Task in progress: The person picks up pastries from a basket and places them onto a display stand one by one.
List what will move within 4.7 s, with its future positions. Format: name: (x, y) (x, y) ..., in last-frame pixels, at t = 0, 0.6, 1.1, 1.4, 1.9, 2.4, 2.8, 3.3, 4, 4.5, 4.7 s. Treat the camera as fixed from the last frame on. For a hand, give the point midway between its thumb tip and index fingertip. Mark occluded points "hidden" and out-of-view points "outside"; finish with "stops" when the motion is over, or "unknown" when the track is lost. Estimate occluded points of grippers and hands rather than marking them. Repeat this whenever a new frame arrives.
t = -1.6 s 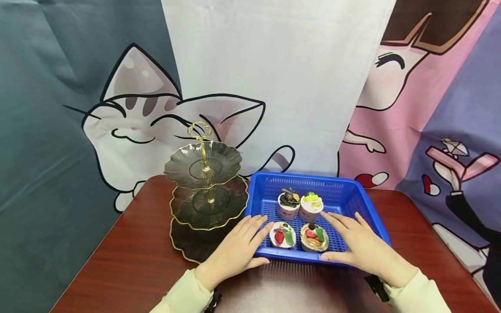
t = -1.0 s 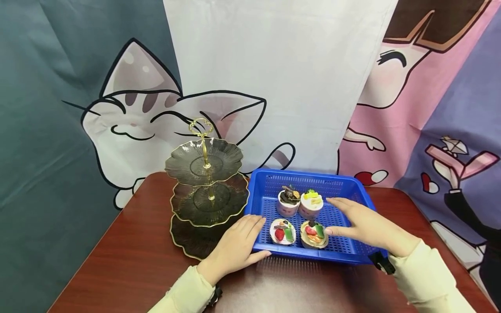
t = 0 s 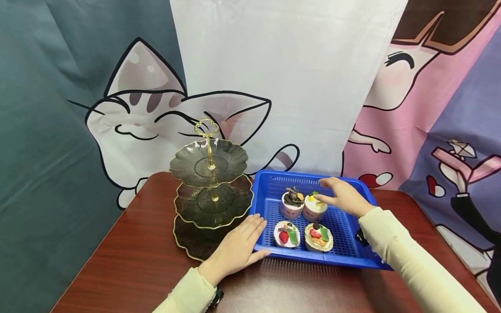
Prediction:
pastry cup with white cream and yellow topping: (315, 207) (315, 207) (315, 207) (315, 207) (318, 207) (318, 200) (318, 194) (314, 188) (301, 178) (293, 164) (289, 157)
right hand: (318, 191) (317, 202) (315, 205) (316, 206) (319, 204) (319, 198) (321, 192) (318, 185) (305, 174) (299, 159) (294, 151)

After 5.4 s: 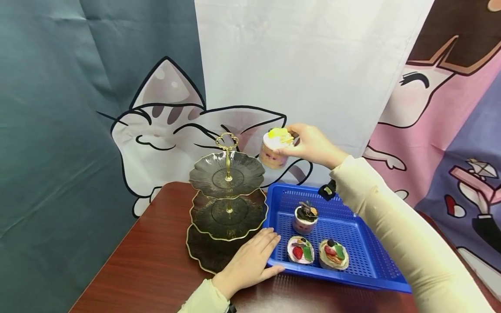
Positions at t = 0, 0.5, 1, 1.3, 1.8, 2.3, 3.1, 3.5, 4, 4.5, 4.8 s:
pastry cup with white cream and yellow topping: (276, 149) (251, 145) (241, 150) (237, 153) (233, 154) stops
right hand: (279, 143) (251, 141) (241, 145) (237, 148) (233, 150) (233, 151) (248, 146) (264, 144) (286, 155) (299, 172) (304, 182)

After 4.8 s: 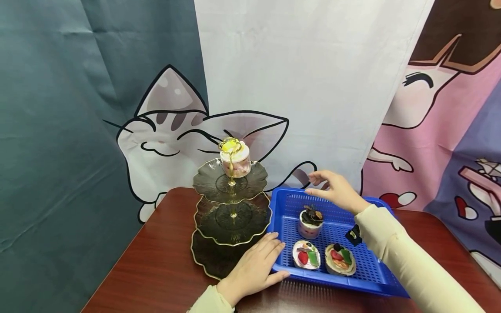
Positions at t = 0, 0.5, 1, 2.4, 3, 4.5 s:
pastry cup with chocolate topping: (311, 223) (311, 223) (311, 223) (311, 220) (314, 216) (312, 192)
right hand: (308, 185) (315, 200) (318, 208) (312, 220) (316, 213) (315, 189)

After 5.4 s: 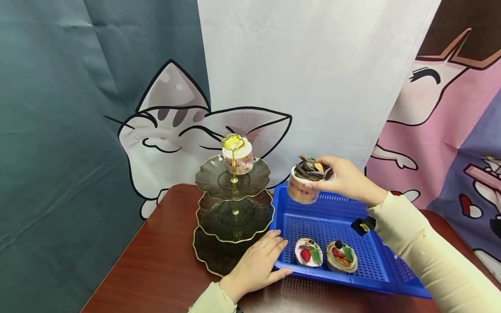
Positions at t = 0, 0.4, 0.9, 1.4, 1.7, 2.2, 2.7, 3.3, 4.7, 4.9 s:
pastry cup with chocolate topping: (306, 181) (301, 174) (292, 168) (277, 164) (268, 164) (256, 168) (250, 171) (248, 173) stops
right hand: (309, 178) (303, 172) (294, 163) (280, 160) (269, 159) (257, 162) (249, 164) (247, 167) (262, 166) (266, 168)

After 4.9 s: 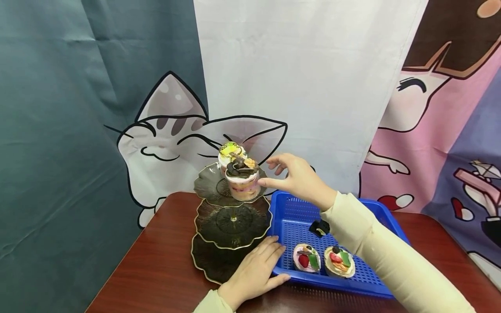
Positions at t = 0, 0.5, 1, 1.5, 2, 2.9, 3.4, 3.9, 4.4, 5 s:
right hand: (263, 173) (275, 179) (282, 188) (286, 198) (289, 203) (297, 223) (308, 236) (329, 246) (339, 253) (339, 259)

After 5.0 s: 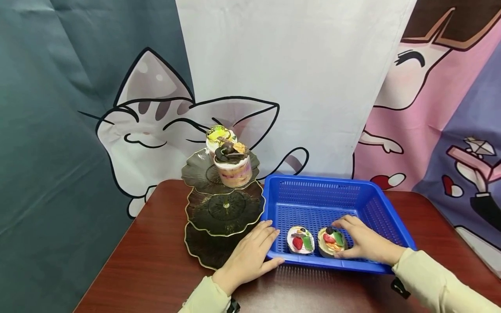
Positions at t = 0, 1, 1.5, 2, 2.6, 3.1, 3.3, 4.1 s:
cupcake with beige cream, strawberry and leaf: (332, 243) (332, 243) (332, 242) (334, 240) (338, 235) (340, 230) (339, 228) (320, 211)
right hand: (332, 243) (331, 245) (331, 244) (334, 240) (338, 233) (341, 228) (340, 224) (323, 211)

